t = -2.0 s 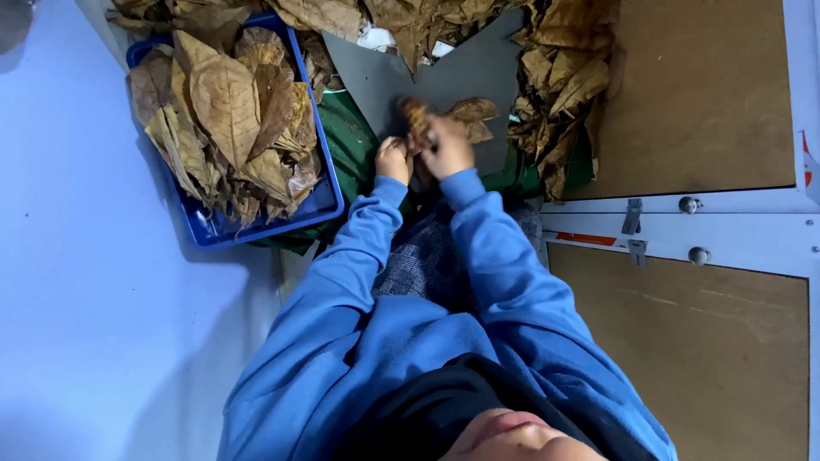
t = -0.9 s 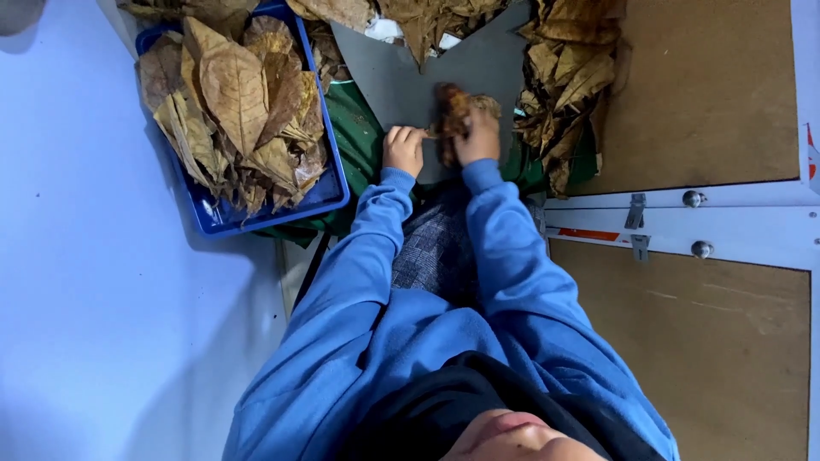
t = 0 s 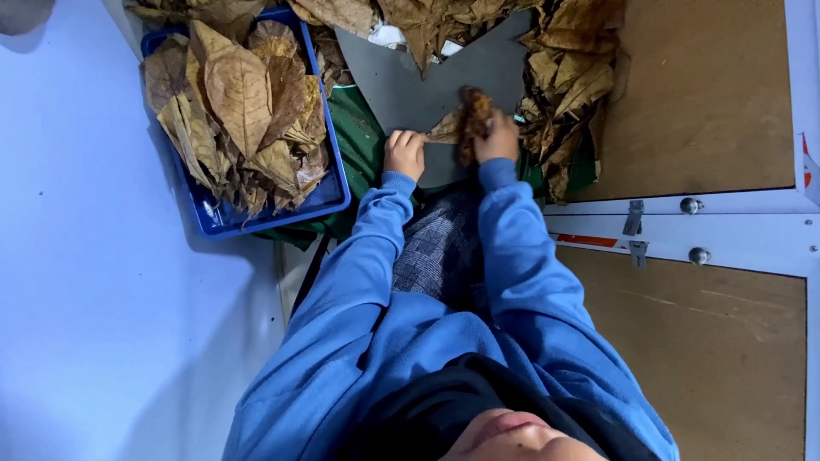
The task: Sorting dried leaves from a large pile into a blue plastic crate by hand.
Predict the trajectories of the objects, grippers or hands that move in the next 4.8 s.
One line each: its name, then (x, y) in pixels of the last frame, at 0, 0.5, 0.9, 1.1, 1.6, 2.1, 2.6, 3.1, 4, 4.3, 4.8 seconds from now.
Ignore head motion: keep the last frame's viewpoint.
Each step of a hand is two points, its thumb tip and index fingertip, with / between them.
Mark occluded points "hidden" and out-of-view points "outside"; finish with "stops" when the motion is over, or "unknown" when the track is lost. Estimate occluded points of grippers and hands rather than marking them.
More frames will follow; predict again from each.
crumpled brown wad: (473, 122) (427, 130) (470, 125) (485, 119) (449, 133) (501, 127) (491, 136) (436, 129) (440, 131) (474, 117) (454, 126)
yellowish split dried leaf: (448, 128) (476, 118) (447, 126) (454, 123) (473, 115) (461, 118) (458, 123) (468, 113) (465, 115) (448, 119) (473, 120)
right hand: (477, 136)/(490, 114) (436, 144)/(445, 112) (470, 139)/(490, 128) (480, 128)/(508, 108) (452, 139)/(471, 122) (504, 128)/(521, 124) (492, 145)/(517, 130) (445, 144)/(455, 116) (447, 146)/(458, 125) (471, 130)/(492, 112) (456, 141)/(470, 120)

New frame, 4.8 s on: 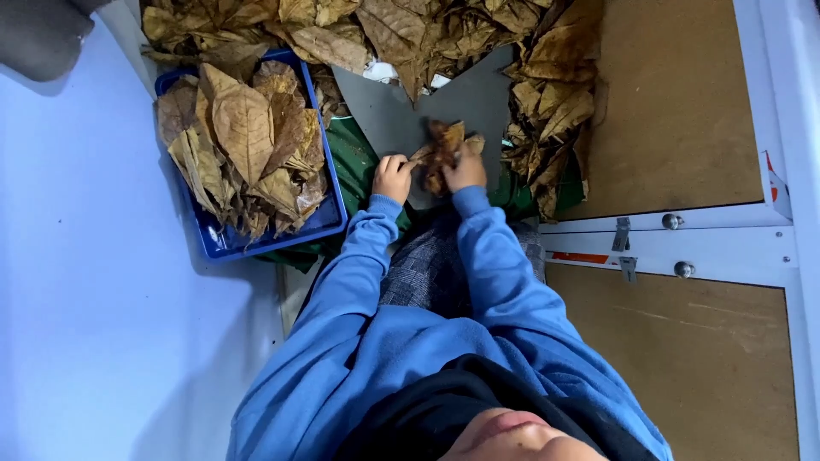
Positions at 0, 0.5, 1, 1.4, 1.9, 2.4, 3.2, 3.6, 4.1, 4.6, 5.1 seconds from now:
crumpled brown wad: (443, 151) (442, 140) (472, 151) (431, 148) (474, 144) (427, 158) (421, 151) (478, 138) (443, 161) stops
yellowish split dried leaf: (461, 145) (424, 152) (443, 146) (462, 135) (444, 144) (461, 139) (453, 128) (441, 136) (232, 77) (167, 135) (171, 166)
left hand: (408, 167)/(414, 163) (407, 164)/(413, 161) (410, 164)/(416, 162) (409, 165)/(413, 162) (410, 163)/(416, 160) (409, 165)/(411, 162) (412, 159)/(410, 159) (415, 162)/(414, 157) (268, 138)/(254, 137) (212, 162)/(184, 162) (380, 65)/(372, 51)
right hand: (446, 165)/(458, 145) (445, 154)/(459, 130) (470, 158)/(490, 142) (435, 156)/(450, 130) (475, 155)/(491, 141) (431, 165)/(444, 143) (428, 165)/(441, 143) (476, 147)/(497, 135) (442, 168)/(459, 148) (440, 170)/(462, 150) (448, 177)/(463, 153)

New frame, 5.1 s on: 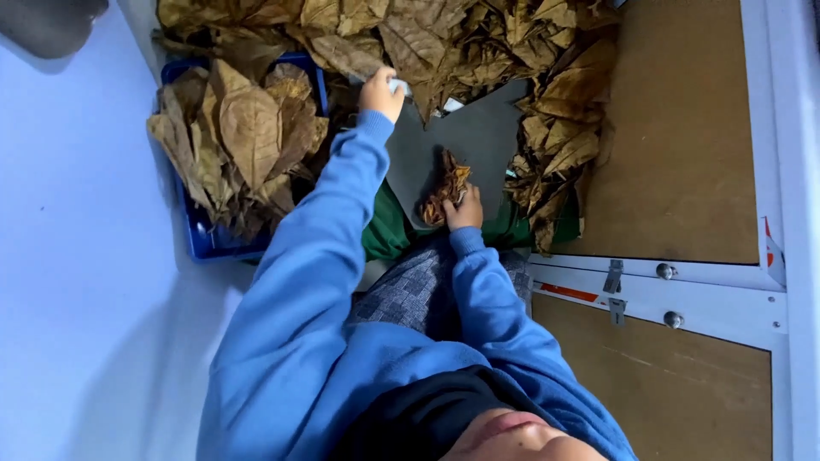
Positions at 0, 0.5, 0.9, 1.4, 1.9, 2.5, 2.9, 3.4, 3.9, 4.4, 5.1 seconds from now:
crumpled brown wad: (446, 188) (446, 193) (445, 195) (507, 188) (490, 178) (424, 184) (478, 172) (424, 181) (474, 173) (434, 178) (461, 178)
tan oval dried leaf: hidden hidden (422, 49) (437, 172) (453, 174) (465, 172) (449, 176) (464, 171) (446, 174) (465, 167) (471, 169)
left hand: (397, 85)/(392, 72) (407, 56)/(385, 60) (414, 59)/(411, 63) (441, 188)/(439, 197) (429, 196)/(429, 190) (415, 192)/(415, 187) (417, 186)/(419, 187) (413, 191)/(412, 182) (417, 185)/(415, 185) (417, 191)/(415, 185) (435, 195)/(441, 179)
right hand: (447, 201)/(465, 180) (447, 207)/(464, 186) (446, 209)/(462, 187) (507, 192)/(527, 192) (491, 179)/(510, 178) (434, 194)/(441, 171) (475, 181)/(490, 171) (431, 190)/(441, 170) (477, 175)/(491, 166) (436, 188)/(451, 165) (464, 184)/(483, 169)

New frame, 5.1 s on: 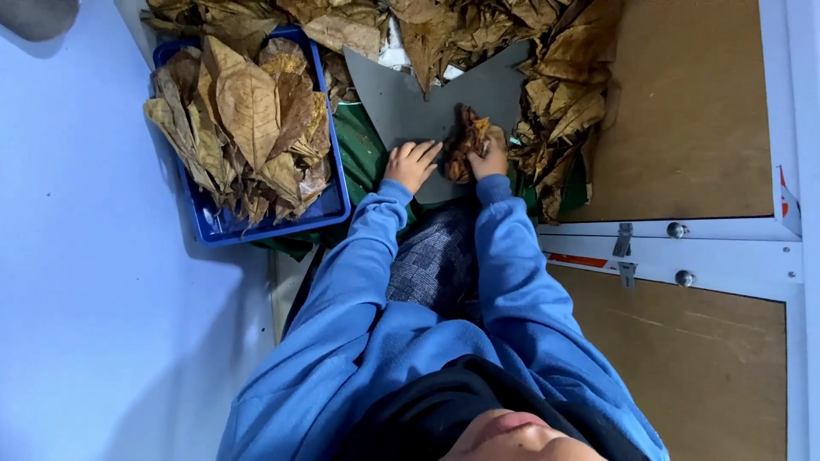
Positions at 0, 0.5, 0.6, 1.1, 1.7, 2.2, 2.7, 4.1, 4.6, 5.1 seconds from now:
crumpled brown wad: (466, 142) (450, 146) (461, 142) (467, 129) (502, 139) (526, 137) (471, 137) (488, 132) (432, 135) (485, 129)
tan oval dried leaf: (476, 131) (480, 133) (482, 131) (441, 137) (452, 137) (471, 120) (443, 131) (449, 129) (457, 119) (447, 130)
left hand: (439, 161)/(444, 143) (439, 147)/(436, 148) (440, 148)/(436, 150) (425, 158)/(423, 154) (426, 158)/(419, 147) (437, 125)/(432, 124) (427, 152)/(429, 156) (422, 153)/(428, 149) (417, 155)/(422, 151) (424, 154)/(428, 151)
right hand: (470, 148)/(490, 130) (458, 155)/(471, 130) (467, 152)/(480, 130) (470, 138)/(485, 113) (500, 149)/(523, 133) (525, 138)/(553, 125) (478, 148)/(494, 130) (487, 137)/(508, 122) (437, 148)/(450, 121) (485, 133)/(506, 122)

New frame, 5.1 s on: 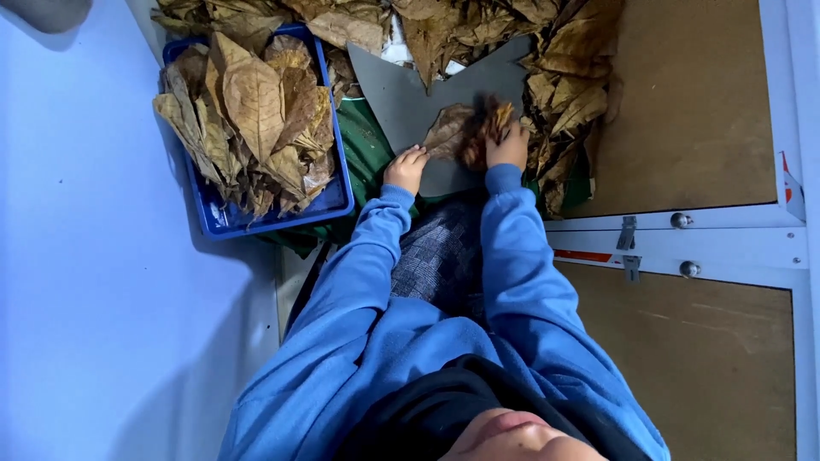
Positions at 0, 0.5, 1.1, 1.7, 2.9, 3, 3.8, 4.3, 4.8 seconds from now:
crumpled brown wad: (488, 131) (446, 135) (468, 112) (489, 137) (484, 136) (483, 136) (488, 138) stops
tan oval dried leaf: (450, 132) (466, 121) (444, 127) (450, 130) (400, 111) (343, 88) (156, 160) stops
left hand: (426, 155)/(430, 152) (423, 156)/(429, 153) (424, 155)/(428, 151) (425, 154)/(431, 151) (349, 117)/(352, 116) (294, 104)/(291, 102) (303, 34)/(301, 16) (300, 9)/(295, 10) (327, 19)/(326, 14)
right hand: (487, 134)/(509, 123) (447, 150)/(460, 128) (466, 125)/(488, 101) (486, 144)/(507, 130) (484, 146)/(506, 132) (483, 146)/(506, 133) (486, 153)/(506, 136) stops

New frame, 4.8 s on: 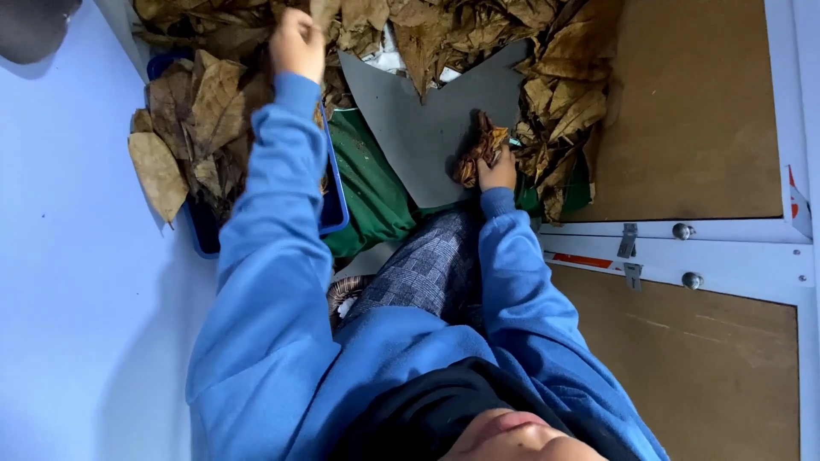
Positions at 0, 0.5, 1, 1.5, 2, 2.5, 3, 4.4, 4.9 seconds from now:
crumpled brown wad: (482, 150) (470, 143) (454, 149) (432, 144) (476, 147) (424, 153) (461, 135) (474, 148) (508, 127)
small pale dried leaf: (325, 13) (438, 146) (430, 147) (436, 146) (442, 145) (457, 142) (434, 146) (442, 146) (451, 137)
left hand: (315, 33)/(313, 28) (416, 155)/(411, 155) (415, 158)/(409, 157) (408, 158)/(408, 155) (413, 158)/(410, 157) (411, 158)/(408, 156) (414, 157)/(409, 155) (416, 157)/(412, 157) (420, 140)/(421, 137)
right hand: (482, 161)/(505, 143) (474, 149)/(496, 134) (459, 163)/(474, 143) (439, 152)/(452, 135) (478, 159)/(494, 144) (433, 164)/(445, 144) (464, 139)/(479, 131) (476, 157)/(492, 150) (511, 135)/(532, 122)

